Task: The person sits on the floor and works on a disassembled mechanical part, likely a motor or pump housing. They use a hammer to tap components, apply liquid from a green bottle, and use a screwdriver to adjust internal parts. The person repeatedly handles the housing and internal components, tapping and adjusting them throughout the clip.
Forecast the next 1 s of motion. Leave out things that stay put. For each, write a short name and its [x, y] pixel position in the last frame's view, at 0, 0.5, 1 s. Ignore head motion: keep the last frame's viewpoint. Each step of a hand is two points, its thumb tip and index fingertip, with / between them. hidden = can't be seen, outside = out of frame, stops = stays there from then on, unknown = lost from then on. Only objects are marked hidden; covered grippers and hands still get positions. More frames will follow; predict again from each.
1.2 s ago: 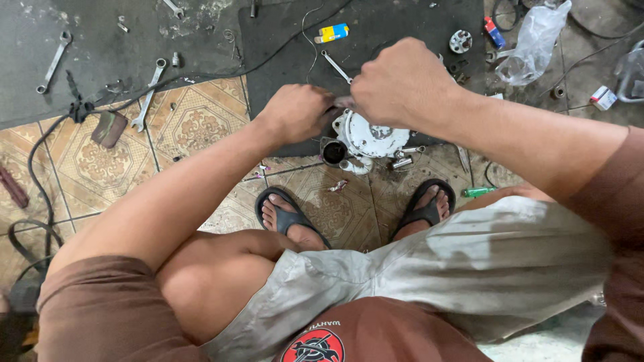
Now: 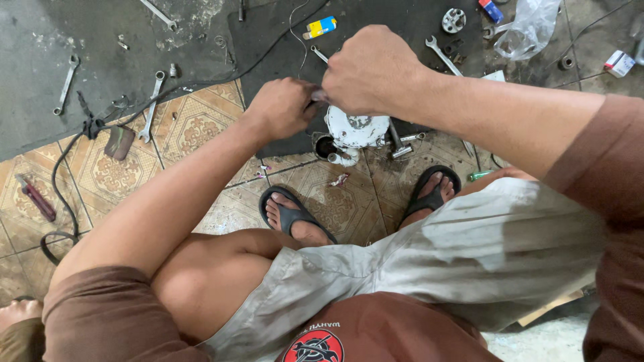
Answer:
left hand: [312, 109]/[322, 100] [317, 92]/[315, 86] [331, 101]/[313, 80]
right hand: [334, 99]/[360, 86] [319, 102]/[351, 88] outside

